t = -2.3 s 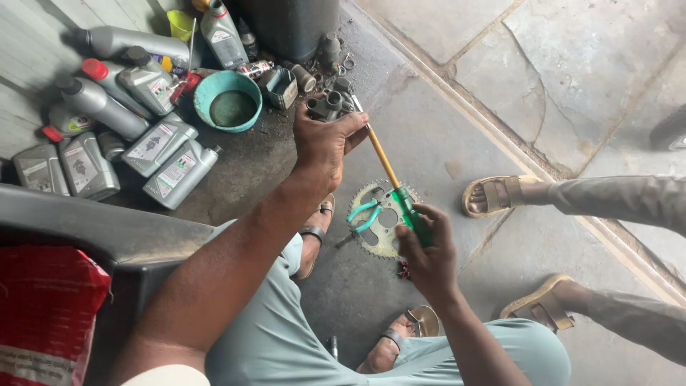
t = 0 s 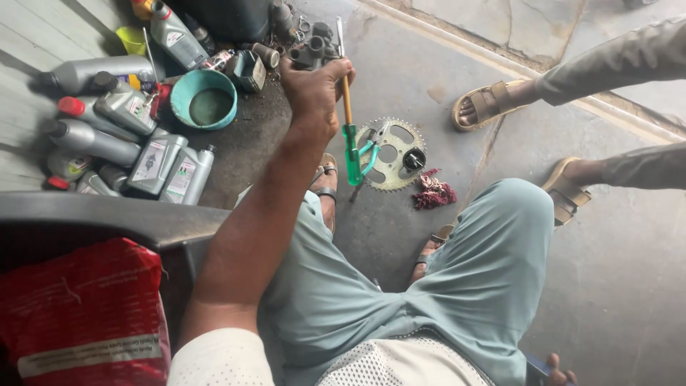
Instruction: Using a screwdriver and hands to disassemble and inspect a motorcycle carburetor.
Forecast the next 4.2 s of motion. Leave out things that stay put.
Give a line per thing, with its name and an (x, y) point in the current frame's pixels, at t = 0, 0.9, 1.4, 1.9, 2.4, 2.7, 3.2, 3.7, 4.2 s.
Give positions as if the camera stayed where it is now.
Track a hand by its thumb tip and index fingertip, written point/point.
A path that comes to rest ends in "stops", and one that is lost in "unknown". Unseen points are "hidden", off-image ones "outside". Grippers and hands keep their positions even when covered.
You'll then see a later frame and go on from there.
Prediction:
grey metal carburetor: (314, 49) (318, 38) (312, 23) (306, 30) (309, 39) (320, 41) (346, 45) (364, 31) (356, 62)
green-handled screwdriver with yellow shaft: (347, 104) (352, 98) (349, 89) (345, 92) (350, 102) (355, 103) (371, 107) (391, 95) (487, 96)
dark smartphone: hidden hidden outside (498, 354) hidden hidden hidden hidden hidden
left hand: (346, 65)/(305, 54) (351, 55)/(313, 43) (346, 37)/(302, 25) (340, 48)/(300, 35) (347, 57)/(298, 40) (352, 60)/(300, 51) (377, 63)/(340, 46) (396, 51)/(360, 36) (379, 76)/(353, 44)

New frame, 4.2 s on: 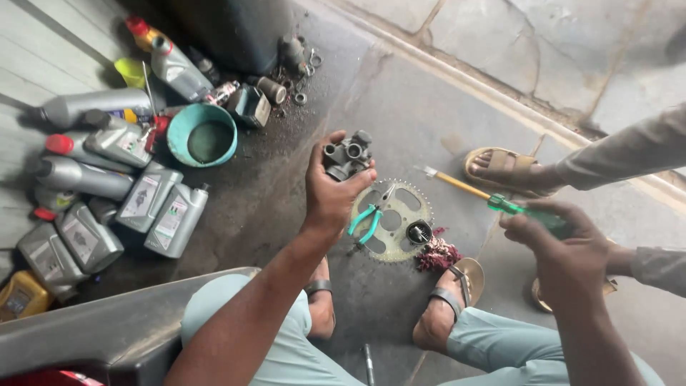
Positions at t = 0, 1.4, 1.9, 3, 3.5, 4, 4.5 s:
grey metal carburetor: (347, 155) (355, 169) (354, 167) (327, 146) stops
green-handled screwdriver with yellow shaft: (491, 199) (465, 224) (455, 223) (433, 200) (444, 196) (443, 199) (434, 199)
left hand: (371, 174)/(345, 135) (374, 181)/(355, 156) (374, 178)/(352, 151) (351, 151)/(324, 122) (357, 153)/(329, 122) stops
right hand: (515, 222)/(521, 206) (496, 254)/(532, 241) (485, 258)/(523, 249) (471, 229)/(481, 211) (481, 235)/(496, 212) (488, 224)/(487, 213) (474, 232)/(479, 219)

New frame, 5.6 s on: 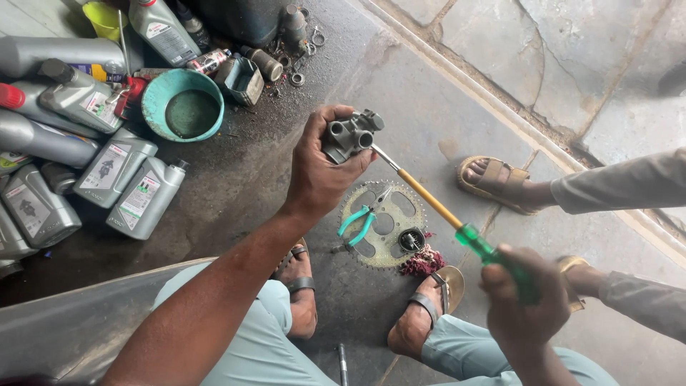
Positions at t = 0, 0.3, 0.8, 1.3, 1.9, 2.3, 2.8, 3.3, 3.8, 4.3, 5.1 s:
green-handled screwdriver with yellow shaft: (454, 223) (451, 215) (445, 219) (449, 211) (440, 210) (438, 215) (452, 207) (448, 214) (456, 212) stops
right hand: (489, 267)/(510, 251) (501, 259)/(508, 237) (481, 267)/(496, 242) (491, 261)/(504, 240) (484, 253)/(475, 240) (489, 250)/(461, 239) (503, 248)/(496, 226) (476, 263)/(485, 236) (496, 265)/(523, 246) (492, 259)/(507, 242) (510, 254)/(494, 232)

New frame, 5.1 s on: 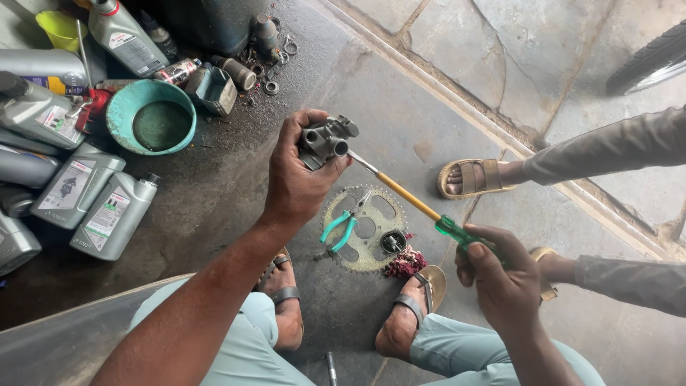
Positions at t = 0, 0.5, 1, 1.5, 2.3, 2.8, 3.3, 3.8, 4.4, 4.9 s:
green-handled screwdriver with yellow shaft: (429, 212) (426, 209) (424, 210) (440, 204) (436, 205) (436, 205) (432, 208) (436, 206) (433, 205) (428, 205)
right hand: (483, 250)/(467, 230) (498, 237)/(466, 229) (487, 244)/(464, 226) (506, 238)/(483, 218) (488, 245)/(491, 222) (480, 245)/(487, 225) (485, 246)/(491, 225) (498, 254)/(512, 228) (488, 250)/(502, 238) (475, 248)/(487, 224)

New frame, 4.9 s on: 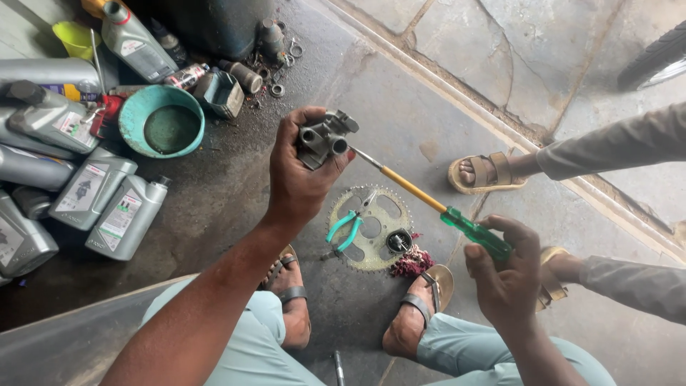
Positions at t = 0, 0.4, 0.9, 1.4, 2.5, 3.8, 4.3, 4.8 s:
grey metal carburetor: (326, 138) (326, 136) (325, 136) (331, 138) (335, 141) (341, 147) (342, 150) (331, 145)
green-handled screwdriver with yellow shaft: (433, 204) (430, 204) (424, 201) (432, 205) (432, 215) (424, 223) (418, 228) (408, 230)
left hand: (348, 148)/(327, 112) (346, 149)/(323, 112) (348, 149)/(325, 114) (354, 154)/(330, 116) (360, 158)/(335, 119) (365, 168)/(344, 126) (366, 172)/(349, 131) (354, 161)/(338, 128)
right hand: (480, 247)/(493, 223) (468, 246)/(479, 226) (480, 236)/(467, 230) (481, 240)/(476, 227) (459, 253)/(469, 231) (440, 257)/(444, 228) (437, 264)/(434, 234) (425, 266)/(423, 236)

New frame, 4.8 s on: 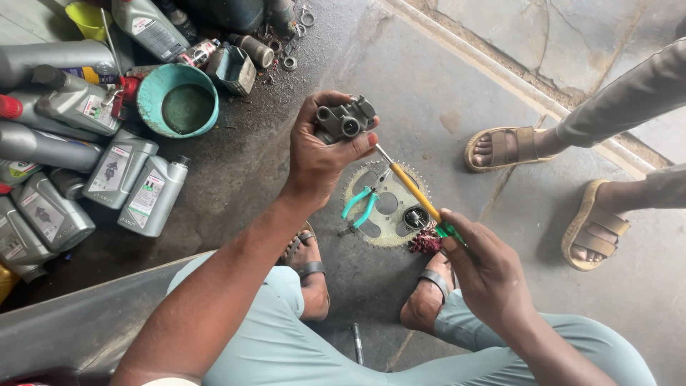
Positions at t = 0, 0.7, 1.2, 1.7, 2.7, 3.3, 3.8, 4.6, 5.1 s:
grey metal carburetor: (345, 119) (357, 128) (358, 125) (352, 119) (345, 120) (345, 121) (346, 124) (341, 119) (340, 118)
green-handled screwdriver with yellow shaft: (429, 207) (425, 213) (421, 212) (455, 173) (429, 204) (419, 200) (424, 200) (436, 192) (438, 195)
left hand: (370, 135)/(352, 101) (382, 153)/(365, 115) (381, 148)/(363, 111) (378, 140)/(357, 101) (368, 136)/(352, 103) (368, 137)/(352, 102) (366, 138)/(353, 108) (363, 135)/(346, 102) (361, 133)/(347, 103)
right hand: (446, 244)/(445, 213) (446, 255)/(439, 222) (449, 253)/(435, 222) (481, 241)/(474, 196) (462, 249)/(454, 217) (447, 249)/(448, 215) (451, 252)/(452, 212) (493, 239)/(471, 220) (477, 246)/(468, 218)

